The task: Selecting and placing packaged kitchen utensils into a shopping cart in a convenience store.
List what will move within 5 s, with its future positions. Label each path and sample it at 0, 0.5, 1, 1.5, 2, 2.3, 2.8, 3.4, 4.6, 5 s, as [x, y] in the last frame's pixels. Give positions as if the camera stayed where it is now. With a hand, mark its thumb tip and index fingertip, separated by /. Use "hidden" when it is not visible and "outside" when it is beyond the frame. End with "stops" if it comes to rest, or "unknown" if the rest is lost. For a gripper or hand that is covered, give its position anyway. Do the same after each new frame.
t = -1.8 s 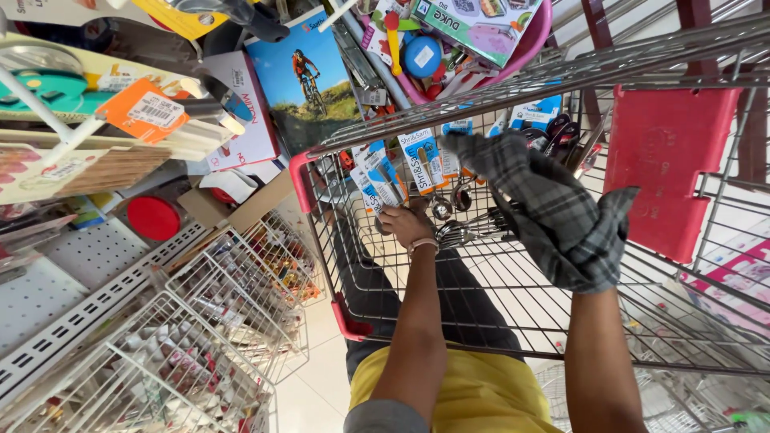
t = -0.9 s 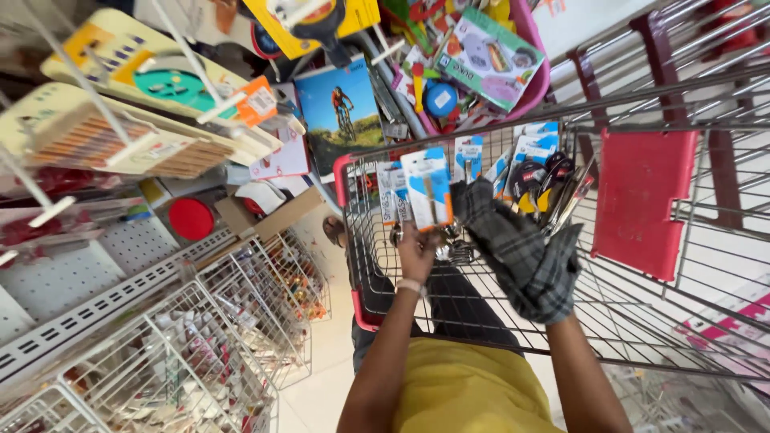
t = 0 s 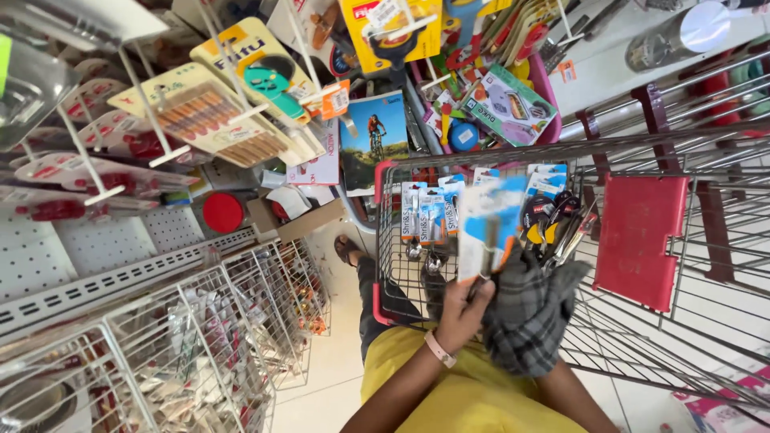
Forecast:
gray plaid cloth: [527, 307] [525, 285] [576, 248] [510, 267] [499, 226] [487, 232] stops
Everyday spoon pack: [490, 231] [492, 233] [493, 267] [461, 296] [439, 218] [379, 207] [299, 172] outside hidden hidden
left hand: [493, 286]/[492, 281] [487, 296]/[485, 298] [483, 324]/[479, 298] [438, 330]/[444, 304] [434, 281]/[445, 263] [407, 258]/[408, 231] [337, 274]/[327, 233] outside unknown
right hand: [509, 292]/[521, 269] [525, 275]/[531, 251] [580, 193]/[569, 172] [500, 236]/[504, 227] [500, 234]/[498, 225] [426, 294]/[427, 253] [369, 265]/[369, 230] [90, 165]/[59, 103] unknown

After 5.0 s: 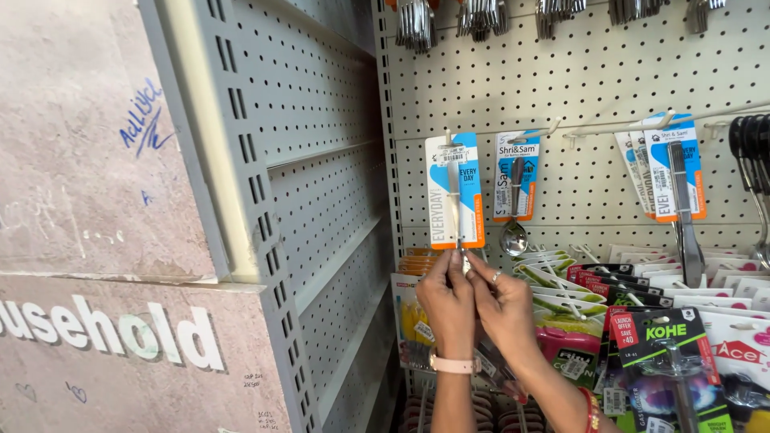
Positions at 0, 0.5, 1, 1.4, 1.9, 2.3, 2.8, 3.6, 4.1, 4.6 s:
left hand: [457, 254]/[461, 259] [457, 234]/[455, 233] [458, 275]/[453, 253] outside/[563, 407] outside outside outside outside outside outside
right hand: [475, 276]/[470, 255] [469, 252]/[465, 238] [485, 291]/[479, 272] outside outside outside outside outside outside outside

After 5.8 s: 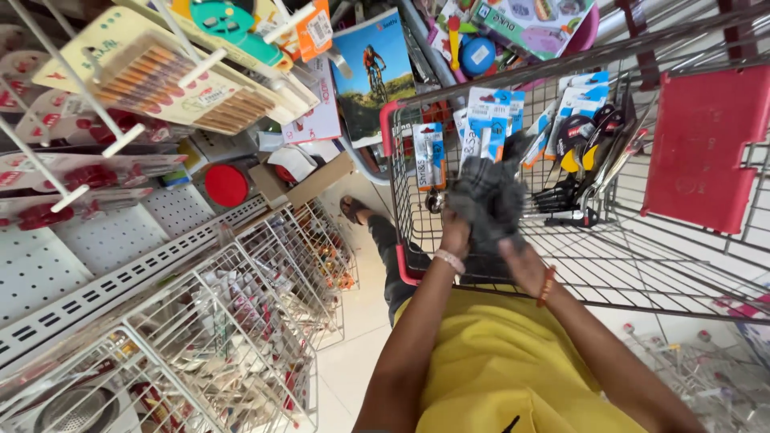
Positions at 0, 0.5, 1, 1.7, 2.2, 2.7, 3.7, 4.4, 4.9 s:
gray plaid cloth: [487, 198] [522, 193] [547, 192] [516, 188] [528, 204] [483, 244] [402, 290] [402, 290] hidden
Shri&Sam spoon pack: [485, 130] [519, 160] [475, 182] [495, 243] [487, 197] [488, 175] [458, 175] [379, 205] outside
left hand: [470, 215]/[462, 194] [490, 227]/[498, 234] [468, 222]/[469, 223] [474, 250]/[473, 245] [468, 233]/[478, 246] [454, 231]/[460, 268] [473, 231]/[469, 210] [415, 235]/[407, 217] [248, 211]/[225, 186]
right hand: [504, 240]/[498, 232] [510, 199]/[499, 198] [553, 186]/[548, 175] [538, 174]/[533, 164] [524, 198]/[522, 176] [493, 224]/[492, 216] [485, 250]/[480, 222] [439, 233]/[438, 204] [331, 188]/[318, 147]

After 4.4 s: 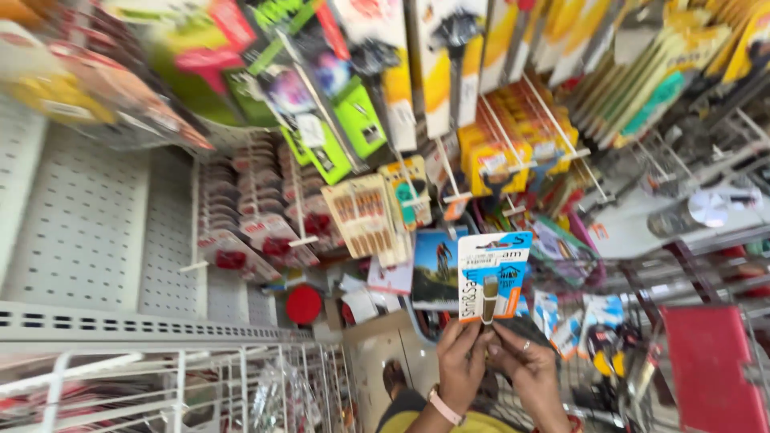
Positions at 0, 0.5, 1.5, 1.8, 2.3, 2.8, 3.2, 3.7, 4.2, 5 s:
Shri&Sam spoon pack: [492, 279] [389, 206] outside outside outside outside outside outside outside outside
left hand: [485, 334]/[480, 317] [400, 276]/[391, 260] [136, 52]/[107, 18] outside outside outside outside outside outside [246, 182]/[236, 130]
right hand: [494, 351]/[495, 325] [427, 286]/[425, 257] [216, 82]/[201, 39] [183, 20]/outside [167, 23]/outside outside outside outside outside [276, 154]/[254, 133]

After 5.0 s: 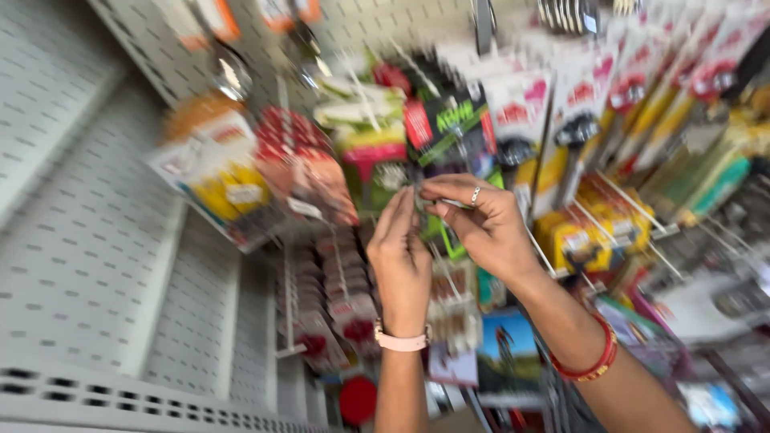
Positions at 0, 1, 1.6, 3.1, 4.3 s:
gray plaid cloth: hidden [601, 399] [588, 421] [712, 409] outside
Everyday spoon multipack: hidden [633, 373] [633, 373] [649, 364] [607, 351]
left hand: [406, 234]/[408, 186] outside/[602, 422] outside [630, 383]/[623, 387] [591, 361]/[603, 393]
right hand: [438, 208]/[425, 188] outside outside outside outside

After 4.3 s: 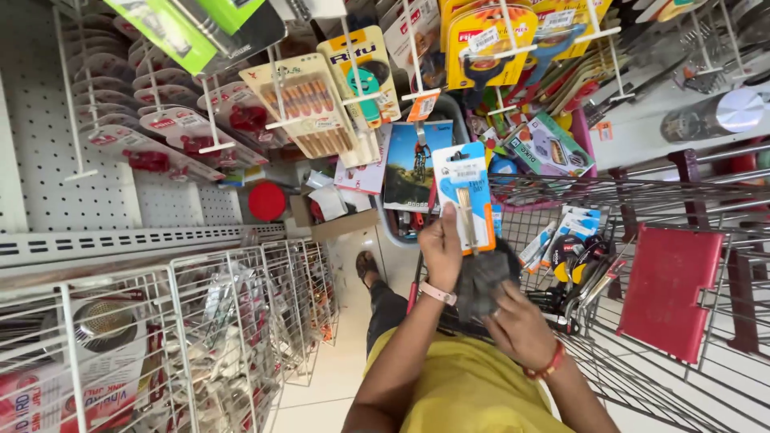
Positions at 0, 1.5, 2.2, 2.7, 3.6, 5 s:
gray plaid cloth: [484, 279] [517, 253] [543, 223] [447, 282] [447, 282] hidden
Everyday spoon multipack: [464, 201] [512, 217] [470, 264] [303, 142] [178, 86] hidden
left hand: [449, 209]/[454, 239] [463, 287]/[474, 261] [421, 303]/[432, 292] [328, 243]/[347, 236] [231, 240]/[217, 199] unknown
right hand: [486, 321]/[496, 317] [528, 234]/[529, 231] [559, 217]/[581, 201] [365, 283]/[362, 229] [269, 236]/[261, 195] outside

